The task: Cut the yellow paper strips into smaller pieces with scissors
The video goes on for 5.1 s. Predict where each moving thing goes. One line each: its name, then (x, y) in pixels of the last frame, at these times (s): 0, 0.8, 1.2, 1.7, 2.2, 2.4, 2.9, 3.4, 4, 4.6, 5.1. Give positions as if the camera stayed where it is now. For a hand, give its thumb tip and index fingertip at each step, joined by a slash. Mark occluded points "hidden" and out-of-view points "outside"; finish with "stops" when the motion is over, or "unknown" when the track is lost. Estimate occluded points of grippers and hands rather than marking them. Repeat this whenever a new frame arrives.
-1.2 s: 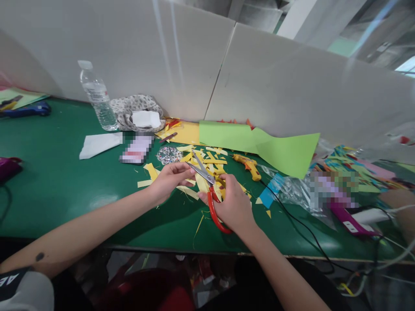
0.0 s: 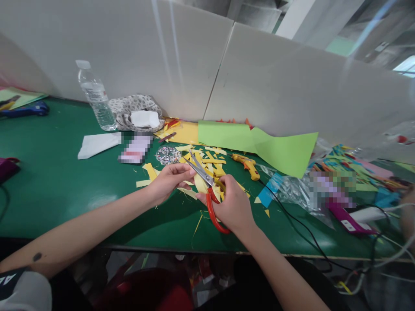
scissors with red and yellow handles: (211, 185) (216, 185) (218, 182) (220, 182) (221, 180) (222, 180) (223, 179) stops
pale yellow paper strip: (200, 184) (198, 188) (201, 186) (198, 180) (200, 178) (200, 178) (201, 176) (201, 175) (201, 176) (200, 176) (197, 167)
left hand: (197, 172)/(195, 175) (195, 169)/(193, 171) (197, 168)/(195, 174) (197, 169)/(194, 175) (203, 189)/(198, 186) (202, 189)/(197, 184) (202, 190)/(198, 183) (202, 190)/(198, 183) (198, 179)/(199, 181) (202, 185)/(199, 183) (200, 181)/(197, 177)
right hand: (203, 192)/(218, 185) (197, 199)/(213, 187) (199, 197)/(213, 187) (201, 193)/(216, 184) (203, 191)/(217, 183) (203, 191)/(218, 183) (202, 193)/(217, 183) (203, 192)/(217, 183) (203, 193)/(217, 183) (203, 193)/(217, 183) (207, 186)/(220, 179)

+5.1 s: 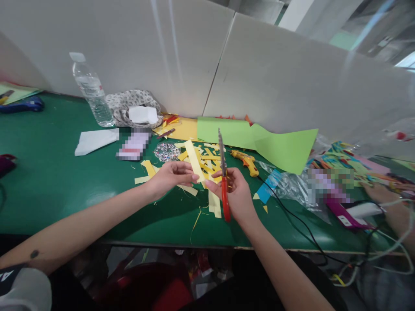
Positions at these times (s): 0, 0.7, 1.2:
scissors with red and yellow handles: (224, 175) (212, 180) (211, 180)
pale yellow paper strip: (195, 163) (181, 148) (183, 148)
left hand: (199, 177)/(195, 173) (191, 163)/(186, 162) (192, 165)/(189, 162)
right hand: (205, 182)/(219, 175) (200, 189)/(215, 176) (201, 190)/(214, 175)

